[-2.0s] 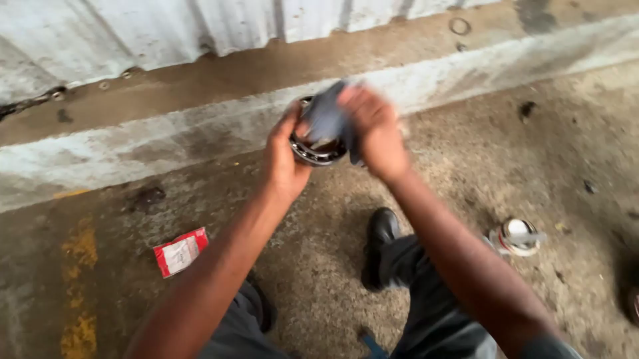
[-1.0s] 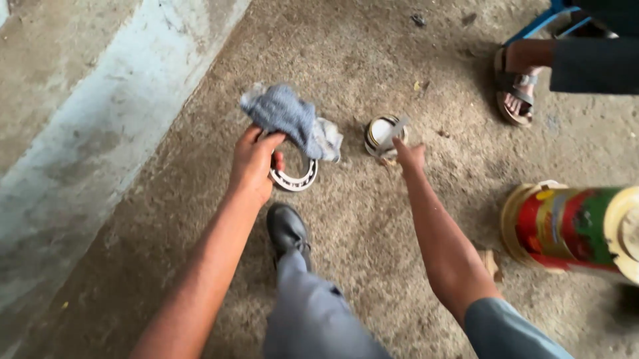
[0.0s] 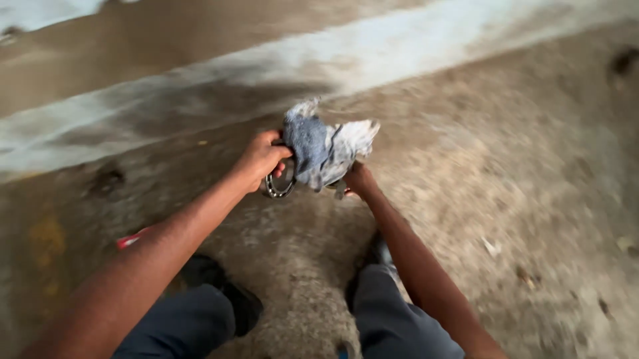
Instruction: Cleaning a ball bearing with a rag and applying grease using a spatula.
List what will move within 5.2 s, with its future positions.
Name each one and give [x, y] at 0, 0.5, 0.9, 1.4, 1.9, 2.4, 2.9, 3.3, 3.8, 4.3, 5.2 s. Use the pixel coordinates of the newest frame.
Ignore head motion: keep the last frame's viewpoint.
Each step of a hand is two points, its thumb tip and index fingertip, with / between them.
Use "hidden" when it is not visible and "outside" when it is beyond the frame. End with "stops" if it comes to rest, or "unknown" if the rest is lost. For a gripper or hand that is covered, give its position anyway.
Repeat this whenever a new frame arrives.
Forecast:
steel ball bearing: [279, 176] [226, 186] [219, 179] [219, 168] [219, 174] [236, 188] [253, 195] [252, 197] [255, 215] hidden hidden
grey rag: [321, 147] [250, 147] [224, 139] [224, 128] [144, 41] [119, 69] stops
flat metal spatula: [340, 187] [320, 136] [284, 30] [222, 33] outside [261, 119] [285, 156] [280, 156] hidden hidden hidden
white grease tub: [405, 178] [310, 153] [316, 160] [316, 160] [316, 160] [316, 160] [316, 160] [296, 168] [262, 159] [273, 171] [270, 156]
white tub lid: [406, 174] [311, 149] [317, 156] [317, 156] [317, 156] [317, 156] [317, 156] [297, 164] [280, 155] [287, 168] [285, 156]
brass-faced seal ring: [411, 179] [309, 153] [269, 37] [229, 51] stops
black seal ring: [406, 174] [306, 151] [267, 35] [232, 36] stops
left hand: [291, 150]/[296, 144] [225, 158]/[230, 151] [216, 146]/[221, 133] [216, 135]/[224, 124] [209, 141]/[186, 117] [236, 161]/[238, 157] [261, 173]/[260, 168] [260, 173]/[260, 168] [264, 192]/[246, 157] [274, 205]/[263, 169] [273, 184]/[262, 152]
right hand: [341, 170]/[346, 163] [319, 144]/[323, 140] [285, 26]/[289, 31] [266, 45]/[251, 48] outside [278, 133]/[287, 116] [298, 184]/[304, 135] [289, 184]/[305, 136] [261, 153]/[293, 139] [274, 167]/[300, 161] [274, 153]/[307, 144]

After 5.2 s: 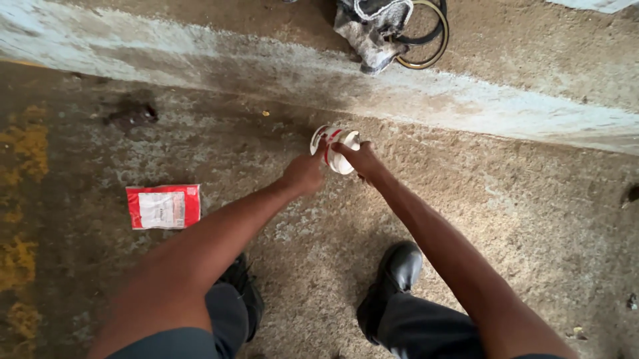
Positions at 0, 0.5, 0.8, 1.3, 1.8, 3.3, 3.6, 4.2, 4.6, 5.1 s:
steel ball bearing: hidden [286, 192] [279, 186] [280, 193] [283, 198] [305, 160] [312, 134] [318, 123] [314, 128] [312, 118]
flat metal spatula: hidden [389, 167] hidden hidden hidden [406, 60] [389, 63] [386, 88] [391, 104] [376, 160]
white grease tub: [332, 147] [330, 146] [318, 142] [328, 146] stops
white tub lid: [345, 153] [361, 150] [366, 134] [380, 148] stops
left hand: [317, 173]/[319, 136] [305, 169]/[311, 145] [294, 167]/[298, 146] [302, 182]/[304, 162] [302, 185]/[306, 160] [328, 149]/[330, 102] [340, 106]/[349, 50] [340, 97]/[360, 45] [338, 94]/[364, 48] [341, 94]/[363, 50]
right hand: [335, 144]/[362, 146] [357, 135]/[356, 138] [368, 132]/[387, 123] [348, 158]/[336, 146] [323, 157]/[320, 158] [395, 82]/[391, 55] [386, 94]/[382, 62] [393, 79]/[384, 87] [401, 108]/[398, 113] [374, 143]/[372, 125]

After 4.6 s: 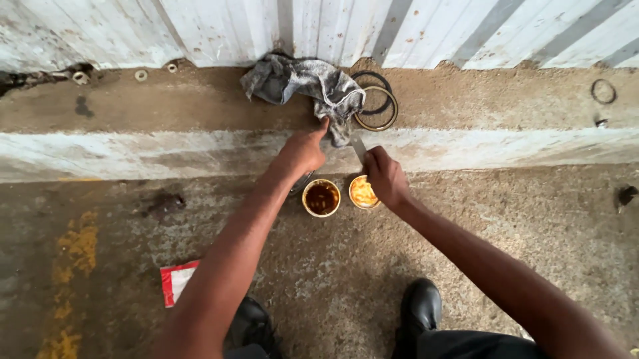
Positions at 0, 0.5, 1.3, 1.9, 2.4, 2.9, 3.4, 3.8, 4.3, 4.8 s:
steel ball bearing: [300, 182] [297, 174] [296, 175] [301, 178] [299, 175] [299, 173] [299, 169] [299, 165] [300, 161] [286, 211]
grey rag: [308, 87] [308, 87] [308, 87] [308, 87] [304, 92] [313, 103] [323, 102] [338, 106] [347, 111] [301, 128]
flat metal spatula: [360, 152] [363, 201] [346, 122] [357, 129] [351, 117] [381, 119] [410, 65] [376, 133] [419, 109] [365, 202]
brass-faced seal ring: [375, 109] [375, 109] [375, 109] [375, 109] [375, 109] [377, 132] [350, 211] stops
left hand: [315, 151]/[329, 113] [317, 150]/[329, 114] [312, 150]/[327, 113] [313, 147]/[327, 120] [312, 147]/[331, 115] [315, 147]/[329, 118] [326, 130]/[322, 124] [324, 129]/[322, 119] [312, 127]/[305, 114] [312, 195]/[313, 176]
right hand: [369, 153]/[369, 157] [358, 187]/[353, 172] [352, 132]/[344, 138] [372, 135]/[366, 127] [367, 140]/[355, 120] [393, 130]/[383, 120] [412, 74]/[402, 70] [401, 150]/[386, 134] [425, 128]/[423, 122] [365, 212]/[374, 209]

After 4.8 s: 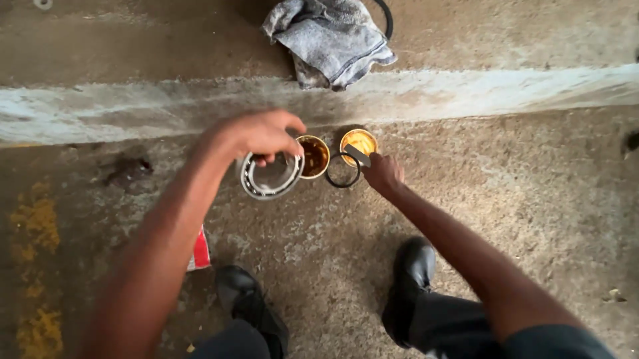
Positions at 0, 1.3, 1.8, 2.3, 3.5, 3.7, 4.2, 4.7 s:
steel ball bearing: [272, 171] [256, 122] [249, 126] [272, 144] [395, 96] [412, 95] [450, 92] [334, 27]
flat metal spatula: [359, 156] [429, 108] [318, 62] [334, 155] outside outside [566, 25] [469, 46]
brass-faced seal ring: [342, 170] hidden [303, 42] outside outside outside outside hidden
left hand: [300, 151]/[300, 129] [273, 88]/[261, 76] [267, 97]/[250, 58] [285, 111]/[280, 123] [387, 11]/[384, 15] [379, 9]/[411, 38] [503, 132]/[444, 33] [228, 16]/outside
right hand: [360, 167]/[369, 163] [421, 132]/[426, 129] [329, 81]/[328, 49] [346, 161]/[342, 154] [499, 13]/[442, 37] [486, 23]/[452, 47] [531, 43]/[478, 47] [474, 97]/[437, 51]

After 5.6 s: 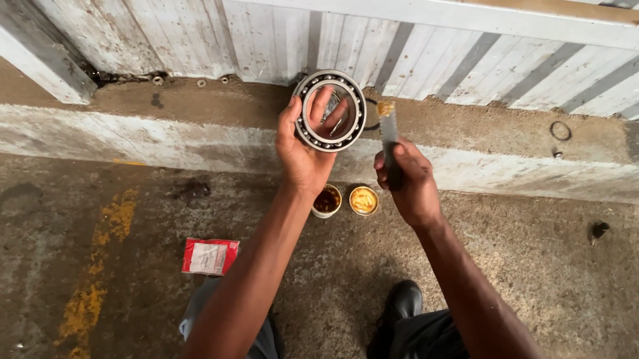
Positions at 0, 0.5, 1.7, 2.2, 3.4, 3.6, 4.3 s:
steel ball bearing: [329, 111] [330, 113] [315, 112] [319, 118] [320, 118] [322, 118] [328, 123]
flat metal spatula: [389, 142] [396, 143] [356, 144] [364, 153] [354, 152] [367, 165] [375, 136]
left hand: [290, 102]/[316, 80] [287, 103]/[319, 75] [275, 104]/[296, 84] [287, 108]/[302, 91] [301, 110]/[301, 86] [298, 109]/[305, 89] [297, 109]/[309, 95]
right hand: [399, 148]/[382, 134] [410, 149]/[396, 150] [366, 164]/[367, 143] [380, 167]/[376, 154] [369, 173]/[366, 161] [373, 173]/[363, 166] [386, 158]/[383, 139]

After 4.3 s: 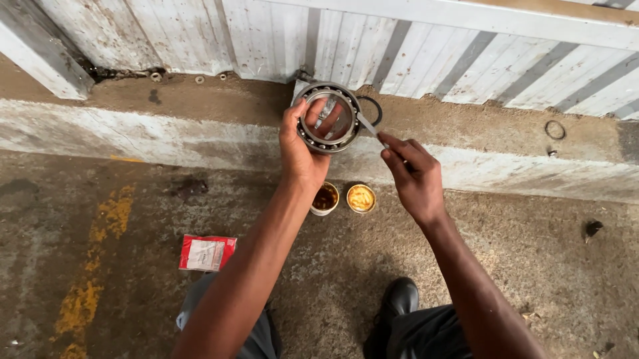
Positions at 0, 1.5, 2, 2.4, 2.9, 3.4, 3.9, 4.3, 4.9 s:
steel ball bearing: [327, 119] [329, 119] [328, 121] [329, 128] [319, 136] [321, 140] [323, 138] [313, 119] [311, 121]
flat metal spatula: [373, 132] [367, 170] [359, 163] [367, 164] [357, 190] [367, 169] [377, 148] [388, 126] [360, 139]
left hand: [297, 104]/[309, 91] [308, 103]/[317, 89] [305, 107]/[312, 91] [301, 114]/[309, 104] [294, 124]/[301, 117] [298, 127]/[309, 122] [297, 126]/[307, 121] [282, 107]/[296, 99] [278, 105]/[297, 100]
right hand: [384, 154]/[382, 135] [373, 180]/[365, 171] [373, 182]/[368, 170] [383, 182]/[375, 172] [364, 200]/[362, 193] [329, 210]/[334, 207] [339, 196]/[337, 200] [405, 141]/[402, 138] [380, 153]/[369, 159]

